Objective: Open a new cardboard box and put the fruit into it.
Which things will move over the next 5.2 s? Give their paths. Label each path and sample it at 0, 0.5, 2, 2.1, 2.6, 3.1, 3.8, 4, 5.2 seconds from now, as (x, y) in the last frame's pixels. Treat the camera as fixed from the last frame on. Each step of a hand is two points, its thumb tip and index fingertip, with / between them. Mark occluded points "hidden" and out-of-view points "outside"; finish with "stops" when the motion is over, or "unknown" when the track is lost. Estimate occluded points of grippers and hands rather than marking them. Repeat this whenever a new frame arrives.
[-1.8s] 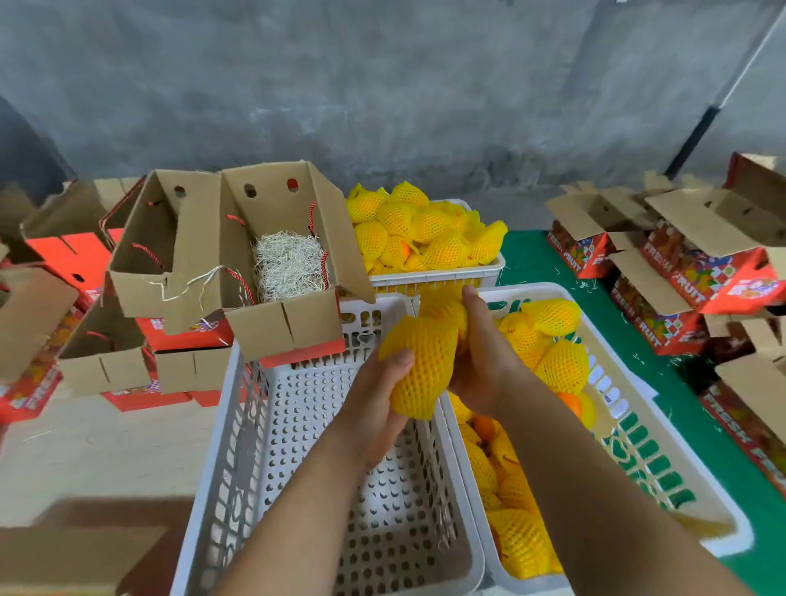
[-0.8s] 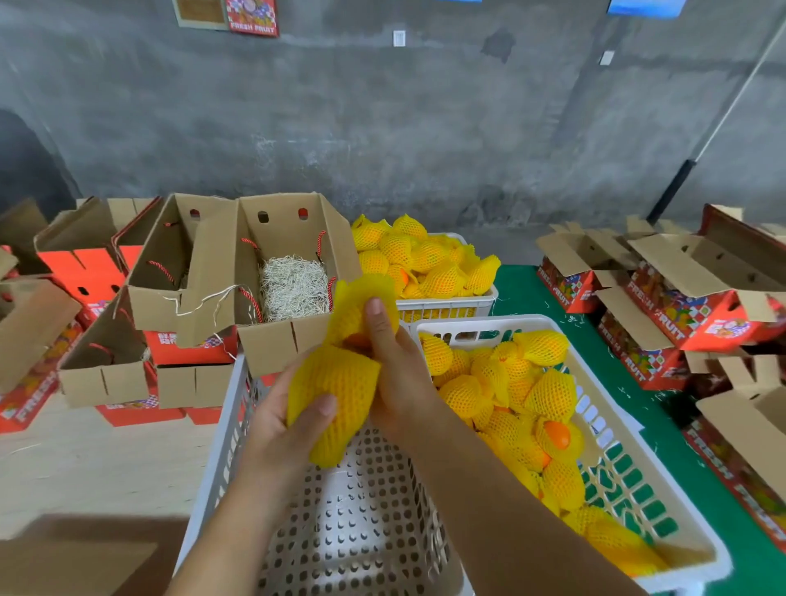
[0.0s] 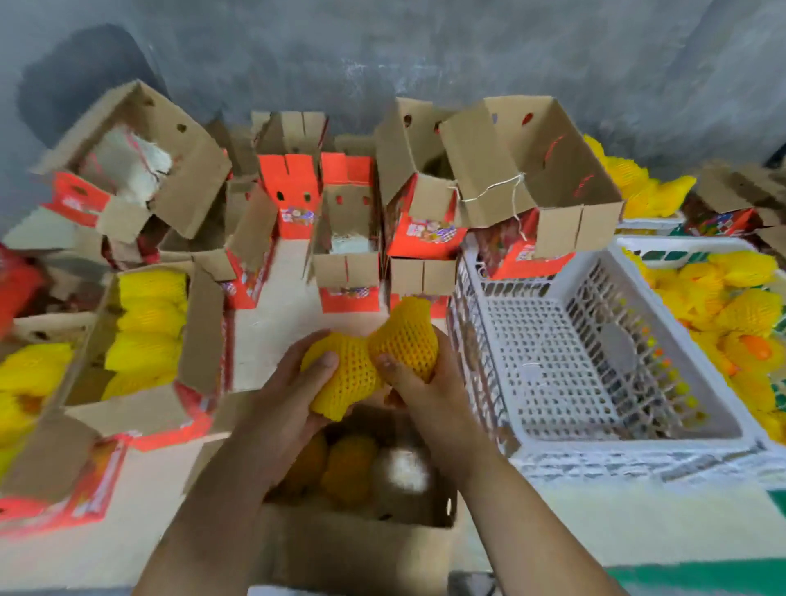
fruit in yellow foam net: (339, 372) (308, 429) (337, 474) (337, 474) hidden hidden hidden hidden hidden
fruit in yellow foam net: (405, 342) (385, 461) hidden (371, 463) hidden hidden hidden hidden hidden
fruit in yellow foam net: hidden hidden hidden hidden hidden (703, 301) (690, 299) (695, 297) (709, 282)
fruit in yellow foam net: hidden hidden hidden hidden hidden hidden (688, 313) (717, 295) hidden
left hand: (333, 350)/(331, 329) (311, 404)/(301, 393) (325, 394)/(331, 392) (378, 371)/(387, 366) (680, 337)/(697, 336) (709, 319)/(697, 312) (691, 310)/(672, 299) (709, 313)/(675, 288) (734, 296)/(678, 260)
right hand: (378, 358)/(406, 325) (354, 470)/(413, 448) (332, 422)/(326, 419) (375, 396)/(368, 391) (678, 351)/(692, 350) (722, 333)/(722, 314) (678, 326)/(701, 305) (702, 302)/(734, 282) (700, 321)/(732, 257)

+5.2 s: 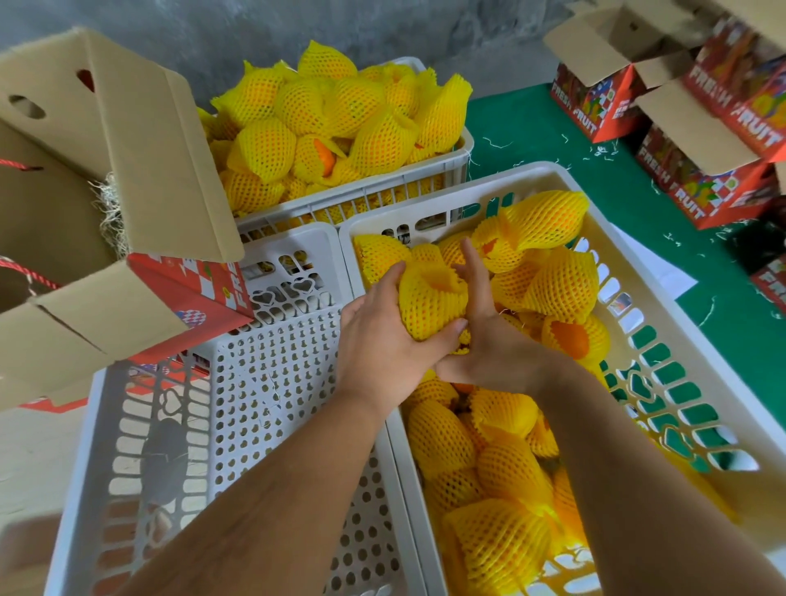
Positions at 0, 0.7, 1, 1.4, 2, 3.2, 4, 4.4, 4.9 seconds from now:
fruit in yellow foam net: (431, 299) (427, 301) (432, 303) (345, 367) outside outside outside hidden hidden
fruit in yellow foam net: hidden (464, 327) (477, 308) (449, 377) outside outside outside outside hidden
left hand: (462, 319)/(403, 259) (462, 318)/(400, 264) (463, 314)/(428, 285) (358, 353)/(366, 315) outside outside outside outside (277, 507)/(310, 494)
right hand: (430, 364)/(468, 239) (443, 363)/(462, 303) (443, 320)/(456, 285) (409, 377)/(421, 341) outside outside outside outside (284, 553)/(257, 537)

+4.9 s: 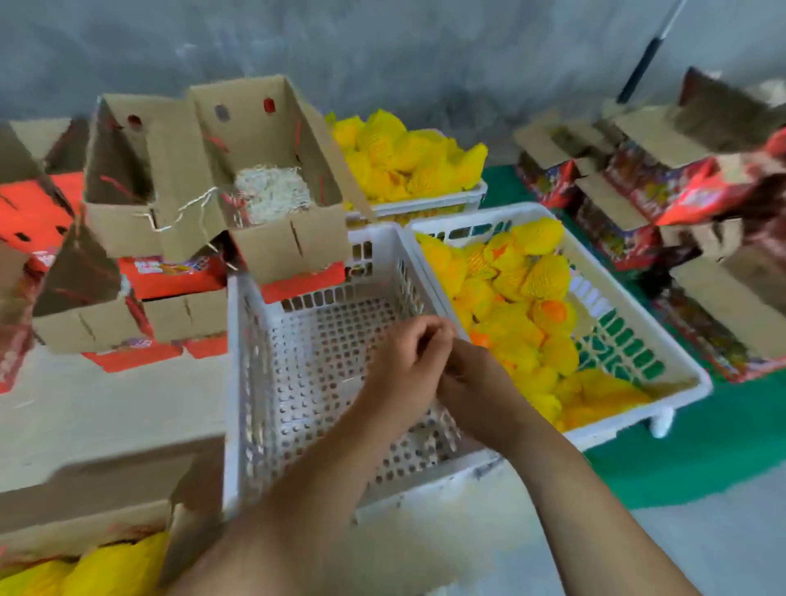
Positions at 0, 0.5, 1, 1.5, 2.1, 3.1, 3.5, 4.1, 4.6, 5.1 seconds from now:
fruit in yellow foam net: (434, 253) (434, 253) (434, 253) (434, 253) (439, 235) (199, 303) outside outside hidden hidden
fruit in yellow foam net: (537, 236) (537, 236) (537, 236) (537, 236) (525, 244) (259, 265) outside outside outside (32, 581)
left hand: (448, 328)/(457, 330) (502, 298)/(500, 296) (459, 283)/(457, 258) (467, 274)/(456, 257) (470, 214)/(438, 217) (181, 281)/(190, 279) outside outside outside outside
right hand: (434, 372)/(417, 364) (506, 325)/(503, 301) (449, 299)/(455, 255) (435, 273)/(442, 239) (533, 255)/(516, 219) (236, 276)/(240, 245) outside outside/(36, 586) outside/(115, 543) outside/(84, 550)

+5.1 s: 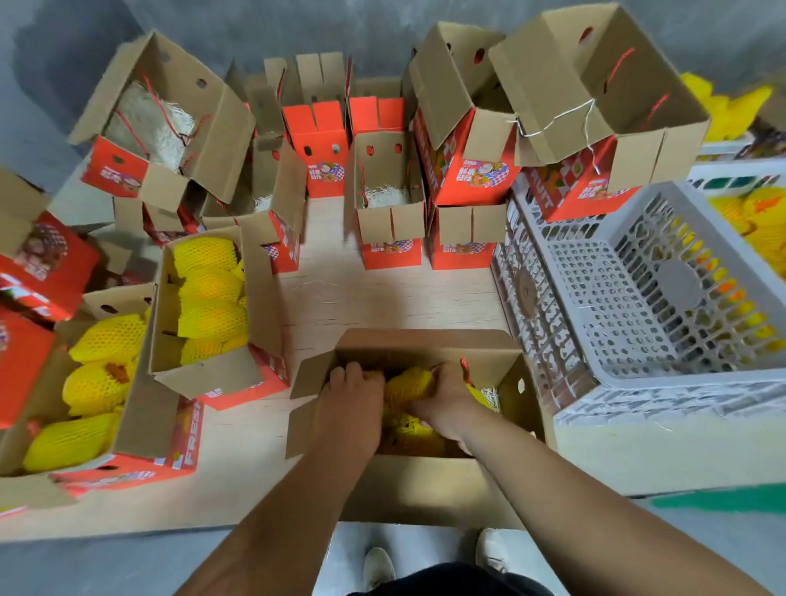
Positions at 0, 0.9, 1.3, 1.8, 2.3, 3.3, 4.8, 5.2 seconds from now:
fruit in yellow foam net: hidden hidden hidden hidden outside outside (446, 339) (363, 375)
fruit in yellow foam net: outside outside outside outside outside hidden (487, 317) (456, 392)
left hand: (376, 404)/(380, 381) (468, 367)/(475, 356) (728, 297)/(746, 284) outside/(782, 284) outside/(777, 263) outside (465, 325)/(447, 303) (375, 351)/(362, 348)
right hand: (407, 409)/(428, 380) (476, 363)/(458, 340) (741, 292)/(735, 261) outside outside outside (499, 295)/(485, 289) (437, 366)/(451, 370)

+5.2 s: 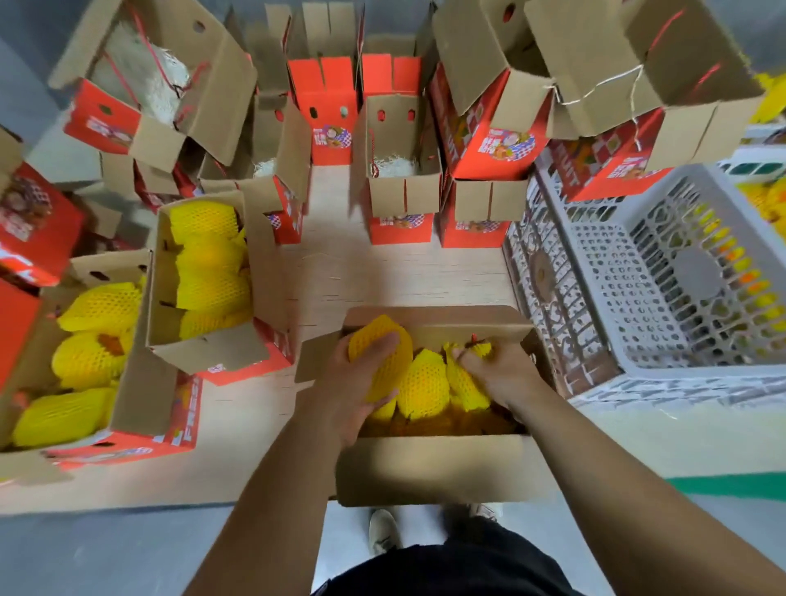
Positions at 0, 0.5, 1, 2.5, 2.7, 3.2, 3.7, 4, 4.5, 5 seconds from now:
fruit in yellow foam net: (379, 356) (420, 367) (403, 388) hidden hidden hidden hidden hidden hidden hidden
left hand: (395, 332)/(377, 328) (404, 320)/(418, 329) (363, 324)/(382, 336) (765, 285)/(767, 294) outside outside outside outside outside outside
right hand: (453, 349)/(465, 353) (411, 359)/(415, 342) (401, 415)/(403, 361) (761, 290)/(760, 281) outside outside outside outside (782, 248)/outside outside

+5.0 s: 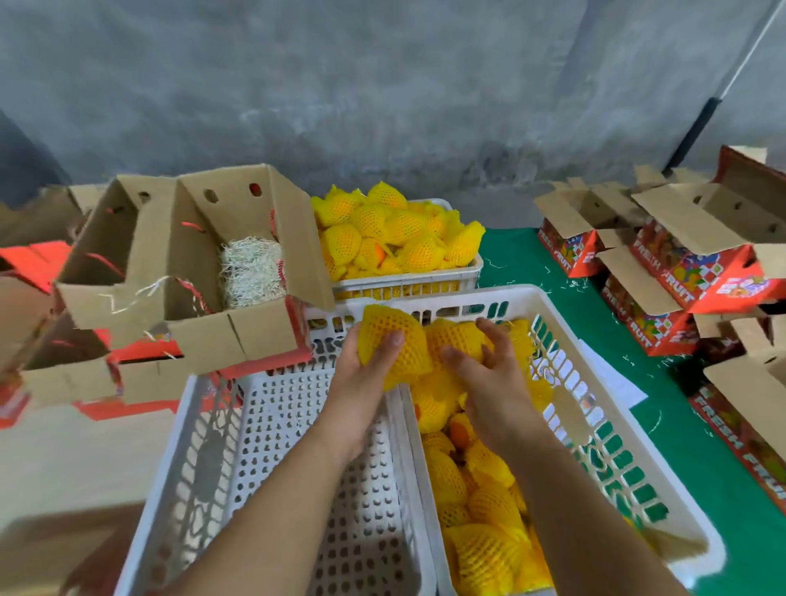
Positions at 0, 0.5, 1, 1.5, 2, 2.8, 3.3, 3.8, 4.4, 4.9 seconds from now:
fruit in yellow foam net: (393, 344) outside outside outside outside outside outside outside hidden hidden
fruit in yellow foam net: (456, 344) (173, 433) outside outside outside outside outside outside outside outside
left hand: (401, 327)/(376, 306) (67, 468)/(92, 409) outside outside outside outside outside outside outside outside
right hand: (439, 349)/(470, 317) (155, 407)/(176, 372) outside outside outside outside outside outside outside outside

